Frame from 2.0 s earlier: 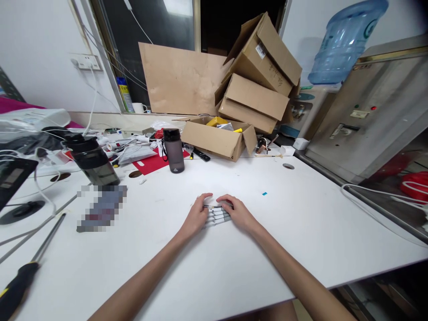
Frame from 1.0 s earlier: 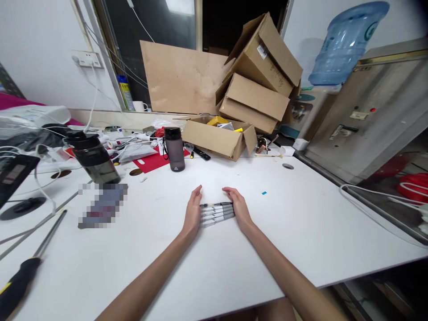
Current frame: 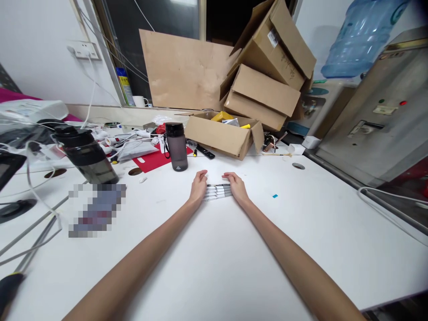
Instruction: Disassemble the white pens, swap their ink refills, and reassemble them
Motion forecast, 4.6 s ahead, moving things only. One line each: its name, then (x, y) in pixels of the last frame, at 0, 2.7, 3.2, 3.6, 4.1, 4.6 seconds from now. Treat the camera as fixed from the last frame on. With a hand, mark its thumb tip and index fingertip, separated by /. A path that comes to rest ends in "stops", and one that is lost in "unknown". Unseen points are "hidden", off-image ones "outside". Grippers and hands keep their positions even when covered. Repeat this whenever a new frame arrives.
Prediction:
right hand: (229, 175)/(224, 175) (245, 198)/(238, 198) (245, 198)/(238, 199) (247, 196)/(240, 196) (245, 197)/(238, 194) (237, 202)/(234, 199)

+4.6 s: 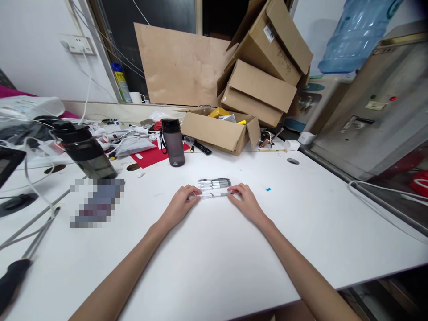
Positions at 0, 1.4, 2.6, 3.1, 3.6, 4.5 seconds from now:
left hand: (200, 196)/(202, 195) (206, 195)/(207, 204) (204, 198)/(204, 209) (204, 198)/(202, 211) (204, 198)/(201, 212) (202, 198)/(205, 211)
right hand: (230, 195)/(228, 192) (231, 195)/(227, 203) (227, 197)/(224, 202) (225, 198)/(223, 200) (225, 199)/(222, 195) (224, 200)/(223, 196)

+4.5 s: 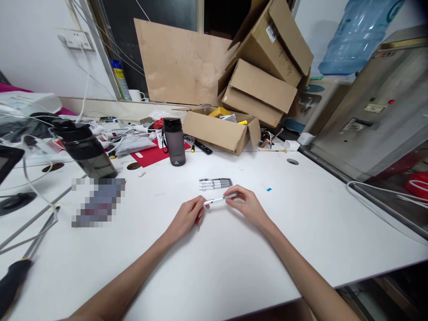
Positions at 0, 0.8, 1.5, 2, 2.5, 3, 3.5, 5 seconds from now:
gray pen grip section: (229, 197) (236, 187) (242, 185) (239, 193) (233, 202) (247, 195) hidden hidden
black ink refill: hidden (226, 192) (227, 190) (227, 192) (226, 194) (234, 187) (232, 181) (231, 182)
right hand: (227, 200)/(225, 196) (234, 189)/(234, 184) (241, 185)/(240, 182) (241, 185)/(237, 192) (233, 189)/(231, 200) (246, 179)/(245, 193) (243, 182)/(241, 185) (241, 183)/(241, 187)

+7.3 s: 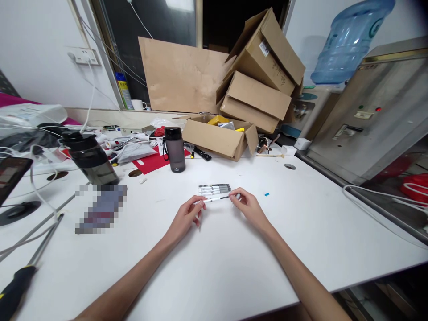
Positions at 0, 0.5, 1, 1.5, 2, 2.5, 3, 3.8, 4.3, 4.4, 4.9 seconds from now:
gray pen grip section: hidden hidden (235, 197) (238, 190) (236, 192) (231, 197) (231, 199) (229, 203) stops
right hand: (231, 196)/(230, 198) (230, 197)/(230, 202) (236, 191)/(232, 192) (239, 189)/(239, 187) (237, 190)/(236, 190) (229, 197)/(230, 196) (228, 199)/(228, 198) (231, 195)/(227, 202) (231, 196)/(227, 201) stops

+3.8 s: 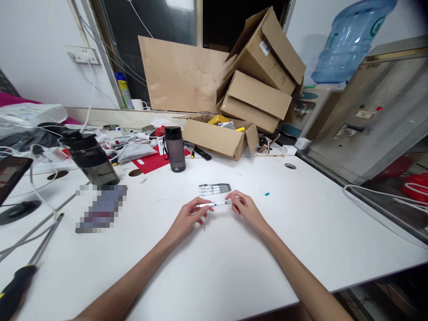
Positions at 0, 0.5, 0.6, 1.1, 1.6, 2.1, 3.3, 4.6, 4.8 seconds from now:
white pen: (214, 204) (214, 204) (214, 204) (214, 203) (213, 203) (213, 202) (206, 204) (239, 192) (240, 191)
gray pen grip section: (229, 202) (228, 202) (228, 202) (227, 201) (227, 201) (228, 200) (220, 209) (231, 201) (232, 200)
left hand: (209, 206)/(212, 205) (209, 206)/(212, 205) (209, 206)/(212, 205) (209, 206)/(212, 204) (209, 206)/(212, 204) (209, 205)/(212, 203) (210, 205)/(211, 205) (205, 202)/(209, 212) (205, 204)/(210, 215)
right hand: (231, 195)/(227, 201) (231, 195)/(227, 201) (231, 197)/(227, 200) (231, 199)/(226, 201) (232, 196)/(227, 200) (233, 197)/(228, 198) (222, 202)/(217, 206) (252, 173)/(251, 184) (254, 174)/(253, 183)

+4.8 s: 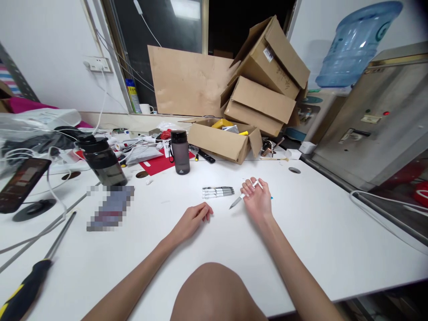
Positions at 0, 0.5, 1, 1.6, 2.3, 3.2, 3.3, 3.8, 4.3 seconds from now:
white pen: (243, 194) (243, 195) (246, 194) (246, 193) (216, 203) (218, 197) (218, 196) (219, 199) (218, 209)
gray pen grip section: (235, 202) (235, 203) (237, 201) (237, 201) hidden (229, 195) (228, 195) (230, 197) (231, 207)
left hand: (209, 206)/(214, 217) (209, 206)/(214, 217) (209, 207)/(214, 217) (209, 207)/(213, 217) (212, 207)/(214, 205) (203, 197)/(204, 201) (203, 198)/(204, 200) (207, 203)/(207, 203) (207, 214)/(209, 211)
right hand: (257, 178)/(256, 186) (257, 178)/(258, 185) (260, 178)/(260, 185) (260, 178)/(259, 183) (221, 207)/(215, 202) (234, 193)/(234, 196) (234, 192)/(234, 195) (236, 196)/(235, 198) (235, 209)/(233, 209)

